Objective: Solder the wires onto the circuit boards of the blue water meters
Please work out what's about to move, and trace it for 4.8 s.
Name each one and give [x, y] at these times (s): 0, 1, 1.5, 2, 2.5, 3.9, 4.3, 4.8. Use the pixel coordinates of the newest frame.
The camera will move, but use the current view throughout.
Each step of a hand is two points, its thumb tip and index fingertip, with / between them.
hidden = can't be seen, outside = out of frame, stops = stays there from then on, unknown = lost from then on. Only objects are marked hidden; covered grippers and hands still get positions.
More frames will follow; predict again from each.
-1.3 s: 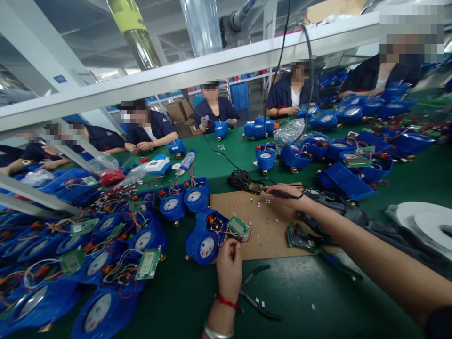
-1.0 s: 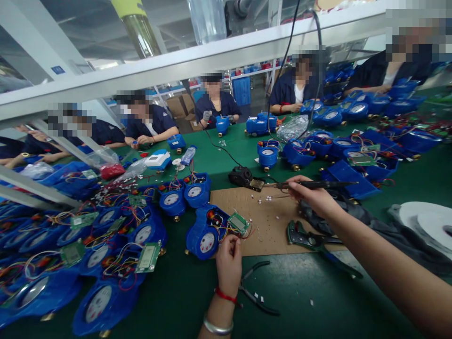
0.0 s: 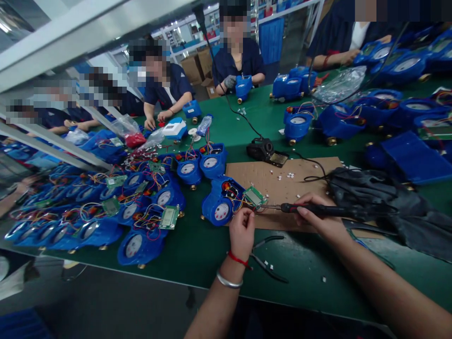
black soldering iron: [312, 209] [312, 214] [315, 212] [316, 212] [317, 210] [333, 199] stops
short red wire with white connector: hidden hidden hidden hidden [255, 213] hidden [292, 247] [292, 247]
left hand: [252, 215]/[253, 215] [251, 215]/[252, 215] [251, 215]/[251, 216] [250, 214]/[251, 215] [250, 214]/[250, 215] [295, 237]/[297, 223] [255, 228]/[264, 217] [260, 224]/[262, 224]
right hand: [297, 210]/[298, 208] [295, 215]/[294, 211] [297, 215]/[294, 209] [297, 214]/[295, 209] [300, 211]/[298, 208] [321, 196]/[318, 193] stops

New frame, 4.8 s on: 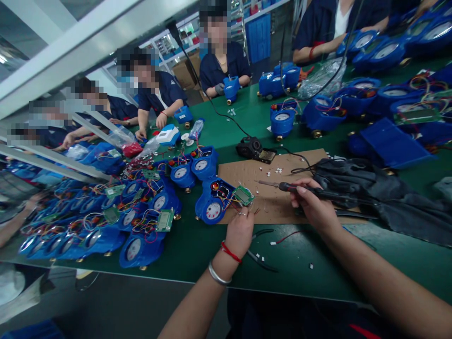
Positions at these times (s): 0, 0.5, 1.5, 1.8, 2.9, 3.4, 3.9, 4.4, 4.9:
black soldering iron: [309, 191] [307, 191] [305, 192] [303, 192] [251, 197] [255, 196] [257, 197] [290, 199] [291, 203]
left hand: [249, 219]/[252, 220] [257, 231]/[261, 227] [251, 221]/[253, 221] [244, 208]/[245, 210] [239, 213]/[241, 214] [237, 210]/[242, 209] stops
right hand: [298, 188]/[295, 185] [298, 189]/[294, 186] [296, 190]/[293, 187] [294, 191]/[291, 188] [245, 206]/[243, 187] [249, 200]/[245, 187] [249, 199]/[244, 187] [274, 198]/[277, 192] [272, 204]/[274, 201]

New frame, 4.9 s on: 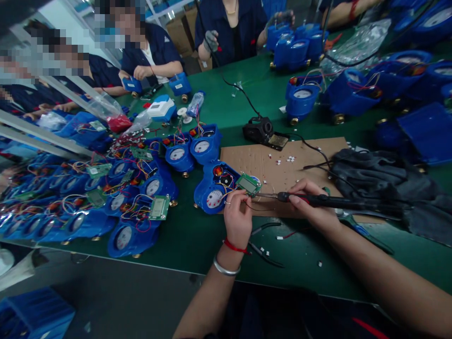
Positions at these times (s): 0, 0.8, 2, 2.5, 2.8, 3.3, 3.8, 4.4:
black soldering iron: [314, 200] [310, 197] [316, 191] [317, 189] [318, 190] stops
left hand: [248, 201]/[251, 201] [248, 200]/[250, 201] [251, 205]/[253, 197] [250, 208]/[253, 210] [249, 207]/[253, 202] [254, 207]/[253, 209] [247, 205]/[251, 202] [250, 204]/[252, 204]
right hand: [289, 198]/[291, 195] [286, 195]/[289, 195] [298, 187]/[297, 185] [302, 185]/[300, 183] [302, 186]/[299, 184] [303, 186]/[300, 184] [303, 187]/[301, 184] [301, 188]/[298, 187]

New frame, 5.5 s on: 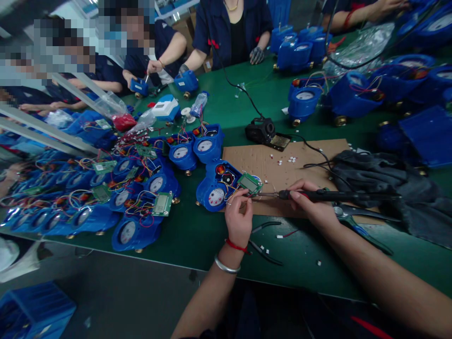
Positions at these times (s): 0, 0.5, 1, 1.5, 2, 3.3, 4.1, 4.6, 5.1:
black soldering iron: [313, 195] [314, 195] [314, 196] [314, 195] [319, 194] [281, 128] stops
left hand: [250, 201]/[252, 203] [250, 201]/[252, 202] [250, 201]/[252, 203] [250, 201]/[252, 203] [250, 201]/[252, 203] [251, 204]/[254, 205] [252, 212]/[256, 203] [214, 195]/[201, 180] [205, 192]/[199, 184]
right hand: [290, 192]/[289, 194] [292, 192]/[291, 193] [291, 194]/[290, 194] [291, 193]/[290, 194] [301, 189]/[298, 188] [262, 184]/[255, 176] stops

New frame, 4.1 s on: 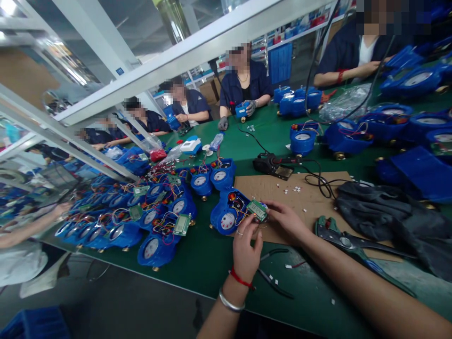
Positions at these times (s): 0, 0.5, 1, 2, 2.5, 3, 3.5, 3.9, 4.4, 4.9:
blue water meter with circuit board: [229, 213] [230, 212] [229, 213] [199, 238] [201, 226] [202, 224] [195, 217] [190, 216] [185, 215] [180, 213]
blue water meter with circuit board: [157, 247] [157, 247] [157, 247] [157, 247] [157, 247] [155, 247] [146, 248] [141, 248] [136, 245] [133, 241]
spool of solder wire: hidden hidden [259, 216] [258, 215] [250, 218] [242, 216] hidden hidden hidden hidden
left hand: [258, 235]/[261, 226] [226, 218]/[216, 204] [219, 214]/[214, 208] [200, 260]/[190, 243] [200, 247]/[185, 232] [159, 260]/[137, 252] [150, 263]/[132, 254] [144, 265]/[127, 256] [139, 260]/[124, 251] [137, 254]/[120, 246]
right hand: [266, 210]/[260, 203] [266, 210]/[261, 202] [266, 211]/[263, 202] [266, 213]/[264, 207] [246, 236]/[243, 223] [194, 226]/[199, 220] [185, 224]/[192, 216] [179, 221]/[188, 215] [174, 219]/[185, 211] [167, 216]/[184, 207]

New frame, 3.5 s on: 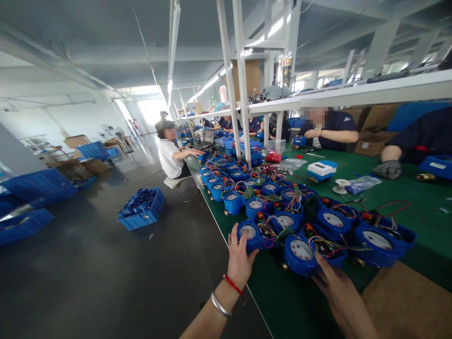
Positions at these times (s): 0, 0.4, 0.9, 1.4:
blue water meter with circuit board: [311, 252] [305, 245] [298, 238] [291, 229]
blue water meter with circuit board: [257, 234] [252, 230] [250, 223] [247, 217]
left hand: [253, 250]/[249, 231] [247, 245]/[245, 228] [245, 236]/[244, 221] [244, 229]/[241, 214]
right hand: [315, 258]/[315, 251] [308, 247]/[308, 244] [301, 238]/[305, 236] [292, 227]/[301, 229]

